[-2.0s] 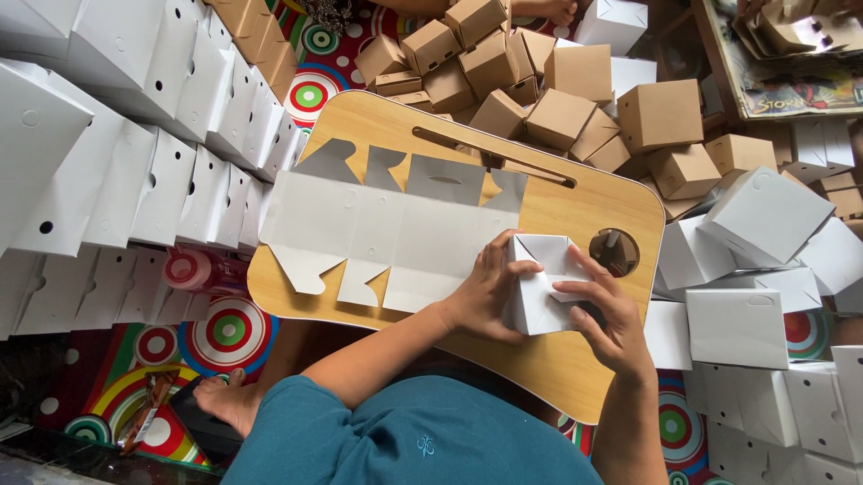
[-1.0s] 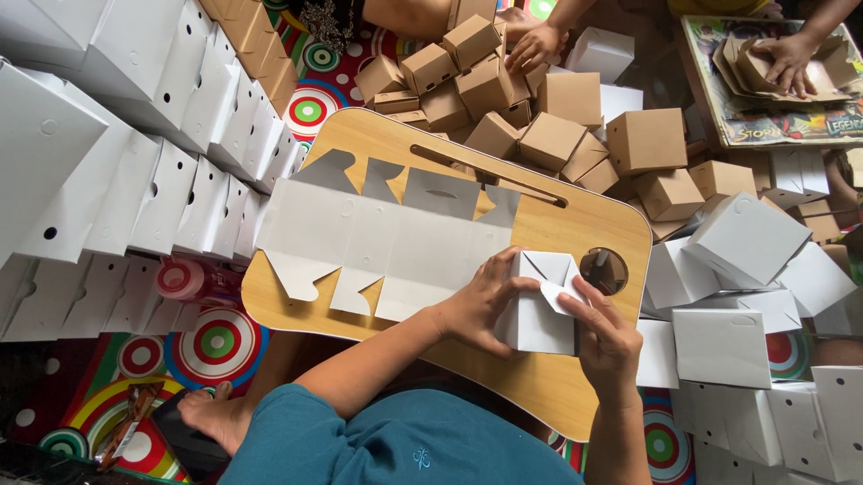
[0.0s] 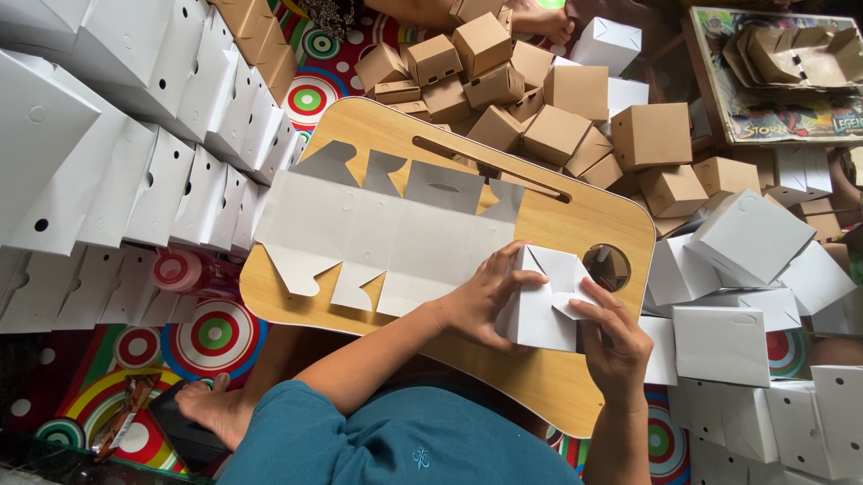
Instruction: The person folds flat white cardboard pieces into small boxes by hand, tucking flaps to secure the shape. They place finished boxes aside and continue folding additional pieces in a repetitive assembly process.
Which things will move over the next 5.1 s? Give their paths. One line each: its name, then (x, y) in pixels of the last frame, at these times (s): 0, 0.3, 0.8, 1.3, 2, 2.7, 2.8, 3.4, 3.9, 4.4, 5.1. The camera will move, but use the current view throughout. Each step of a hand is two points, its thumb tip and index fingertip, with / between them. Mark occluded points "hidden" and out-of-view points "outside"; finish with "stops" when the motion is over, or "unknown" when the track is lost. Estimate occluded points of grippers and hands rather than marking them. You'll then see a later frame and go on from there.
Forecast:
white folded cardboard box: (547, 296) (553, 301) (548, 305) (547, 301) (551, 299) (543, 344) (542, 353) (835, 273) (791, 338) stops
white die-cut cardboard box blank: (388, 234) (388, 234) (388, 234) (388, 234) (388, 234) (388, 234) (388, 234) (388, 234) (388, 234) (410, 188) (400, 153)
wooden lap table: (449, 261) (449, 261) (449, 261) (449, 261) (449, 261) (449, 261) (449, 261) (449, 261) (460, 254) (471, 238) (463, 213)
left hand: (518, 347)/(542, 279) (540, 353)/(564, 288) (550, 338)/(563, 289) (541, 322)/(560, 279) (543, 333)/(538, 240) (519, 299)/(568, 277) (524, 301)/(567, 289) (453, 339)/(463, 295) (383, 322)/(397, 286) (393, 276)/(419, 242) (417, 226)/(413, 186)
right hand: (585, 316)/(576, 302) (593, 318)/(578, 308) (582, 318)/(573, 309) (582, 336)/(556, 313) (585, 338)/(611, 289) (586, 348)/(652, 291) (598, 355)/(584, 294) (802, 334)/(759, 328) (616, 366)/(626, 360) (662, 389)/(668, 338) (650, 327)/(677, 296)

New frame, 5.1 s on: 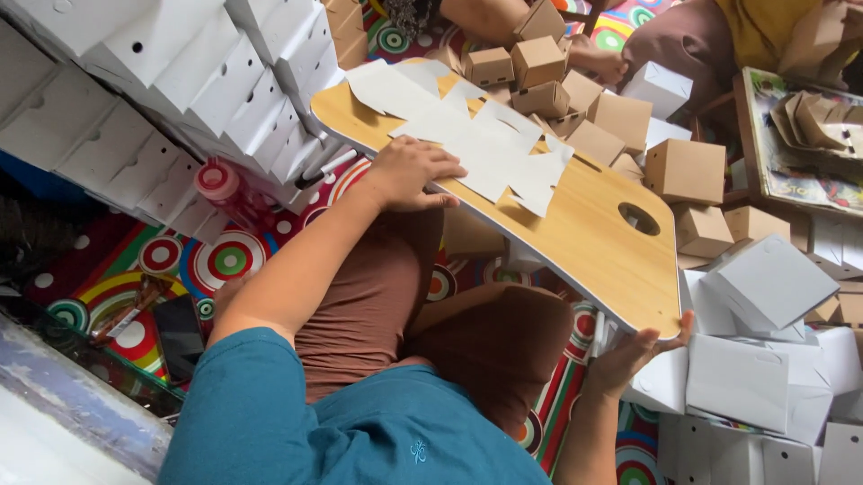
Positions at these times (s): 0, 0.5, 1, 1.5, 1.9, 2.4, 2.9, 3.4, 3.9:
white die-cut cardboard box blank: (461, 135) (453, 129) (452, 126) (454, 131) (458, 135) (454, 136) (455, 140) (450, 145) (444, 142)
wooden lap table: (506, 191) (502, 188) (497, 189) (498, 187) (504, 198) (506, 207) (508, 208) (505, 217) (500, 213)
white cardboard box with holes: (526, 256) (519, 255) (499, 266) (666, 320) (810, 367) stops
large brown cardboard box: (472, 232) (472, 232) (472, 232) (472, 232) hidden hidden hidden hidden (485, 290)
left hand: (460, 204)/(463, 172) (456, 202)/(457, 172) (455, 209)/(458, 177) (467, 217)/(469, 184) (470, 223)/(471, 189) (463, 232)/(465, 196) (471, 232)/(472, 197) (466, 236)/(465, 200) (461, 237)/(462, 198)
right hand: (658, 330)/(688, 312) (498, 273)/(528, 275) (493, 297)/(520, 266) unknown

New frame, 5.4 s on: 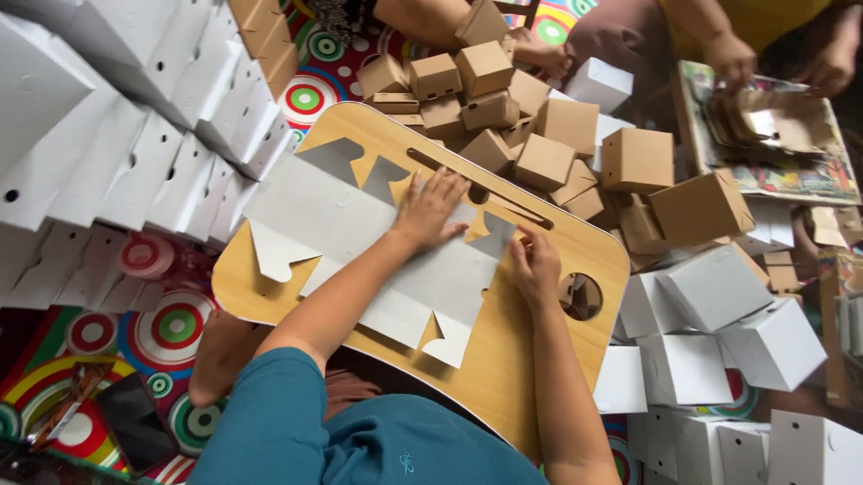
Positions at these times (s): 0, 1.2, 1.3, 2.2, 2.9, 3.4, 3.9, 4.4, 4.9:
white die-cut cardboard box blank: (378, 249) (395, 285) (397, 291) (392, 287) (381, 257) (377, 240) (387, 254) (418, 250) (428, 254)
brown cardboard box: (638, 159) (638, 159) (638, 159) (638, 159) (601, 142) (606, 64) (624, 89) stops
white cardboard box: (611, 131) (611, 131) (611, 131) (611, 131) (611, 131) (586, 135) (668, 95) (760, 293) (654, 350)
left hand: (465, 229)/(467, 187) (491, 243)/(482, 216) (493, 249)/(485, 221) (527, 229)/(520, 220) (520, 218)/(519, 207) (518, 206)/(513, 198) (529, 218)/(525, 206) (554, 181)/(553, 190) (484, 221)/(484, 188)
right hand: (508, 243)/(514, 231) (528, 224)/(533, 223) (532, 224)/(536, 225) (542, 230)/(541, 233) (617, 155)/(605, 151) (561, 146)/(564, 111) (670, 116)/(692, 124) (597, 254)/(604, 246) (549, 238)/(543, 247)

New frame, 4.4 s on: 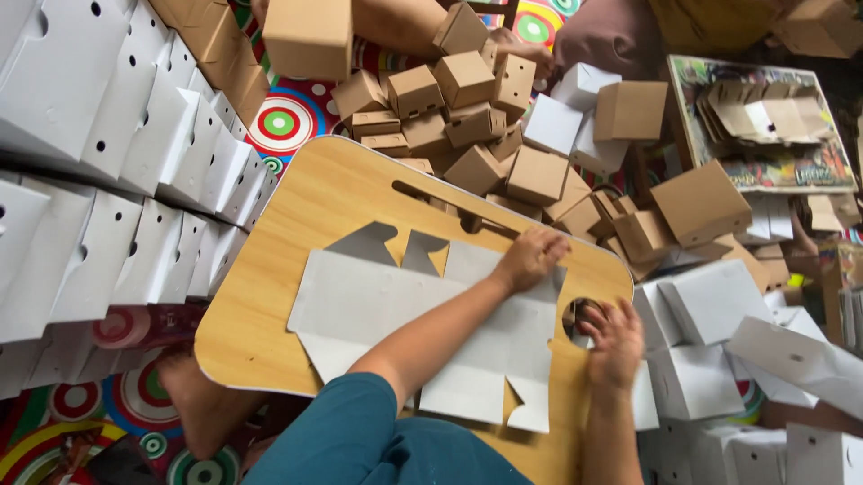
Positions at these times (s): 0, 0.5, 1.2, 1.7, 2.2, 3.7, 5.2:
white die-cut cardboard box blank: (425, 323) (435, 323) (418, 343) (416, 350) (420, 344) (462, 299) (492, 293)
white cardboard box: (802, 364) (689, 427) hidden hidden hidden hidden hidden
left hand: (569, 244)/(567, 248) (494, 285)/(492, 250) (483, 306)/(486, 302) (482, 306)/(488, 302) (480, 298)/(501, 299) (515, 347)/(517, 346) (518, 347)/(505, 340)
right hand: (617, 312)/(623, 298) (565, 299)/(559, 308) (517, 304)/(512, 309) (500, 302)/(491, 296) (522, 434)/(510, 403) (516, 364)/(534, 353) (551, 356)/(552, 350)

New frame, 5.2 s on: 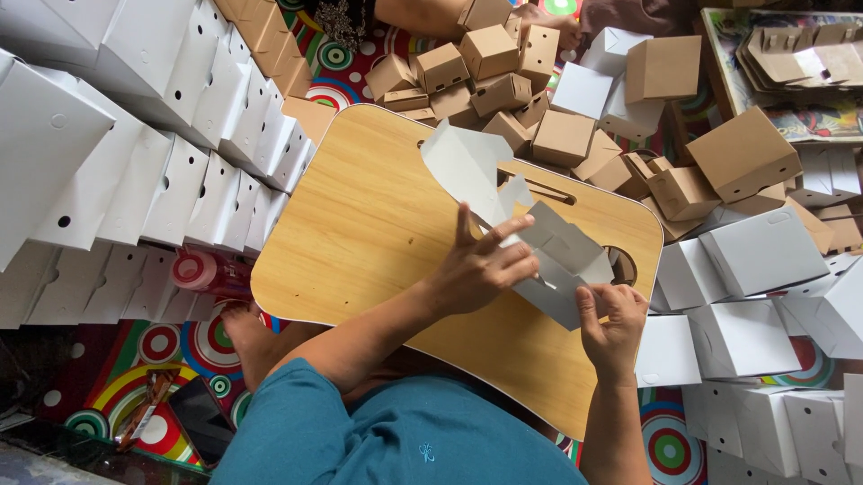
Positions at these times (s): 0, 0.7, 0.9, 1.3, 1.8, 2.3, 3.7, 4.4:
white die-cut cardboard box blank: (519, 229) (556, 239) (564, 252) (563, 268) (534, 275) (521, 267) (527, 278) (537, 272)
left hand: (542, 269)/(530, 263) (546, 273)/(541, 277) (541, 276)/(554, 272) (541, 334)/(567, 291) (483, 314)/(490, 259) (544, 304)/(543, 249) (524, 344)/(522, 307) (516, 329)/(518, 258)
right hand: (581, 291)/(582, 288) (557, 296)/(558, 299) (562, 299)/(561, 302) (562, 315)/(563, 309) (553, 354)/(626, 284) (530, 337)/(567, 275) (573, 366)/(566, 330) (522, 319)/(534, 316)

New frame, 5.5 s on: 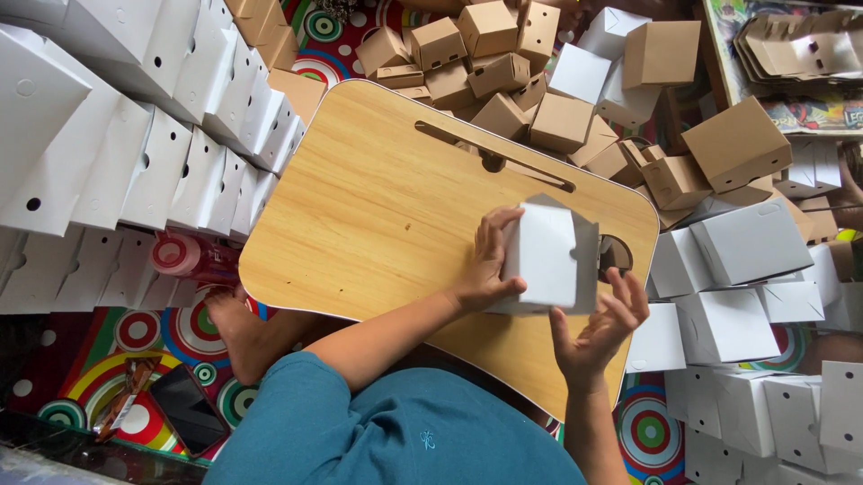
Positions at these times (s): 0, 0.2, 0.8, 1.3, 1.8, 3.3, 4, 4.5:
white die-cut cardboard box blank: (550, 259) (543, 283) (549, 286) (548, 288) (544, 287) (555, 301) (551, 296) (548, 298)
left hand: (530, 291)/(523, 213) (533, 278)/(522, 229) (538, 352)/(552, 270) (526, 347)/(540, 273) (524, 348)/(540, 271) (524, 344)/(560, 280) (542, 338)/(553, 255) (551, 326)/(555, 251)
right hand: (550, 308)/(592, 291) (586, 320)/(583, 275) (581, 300)/(586, 270) (599, 299)/(570, 290) (592, 313)/(562, 295) (591, 323)/(572, 309) (592, 347)/(611, 300) (600, 345)/(603, 279)

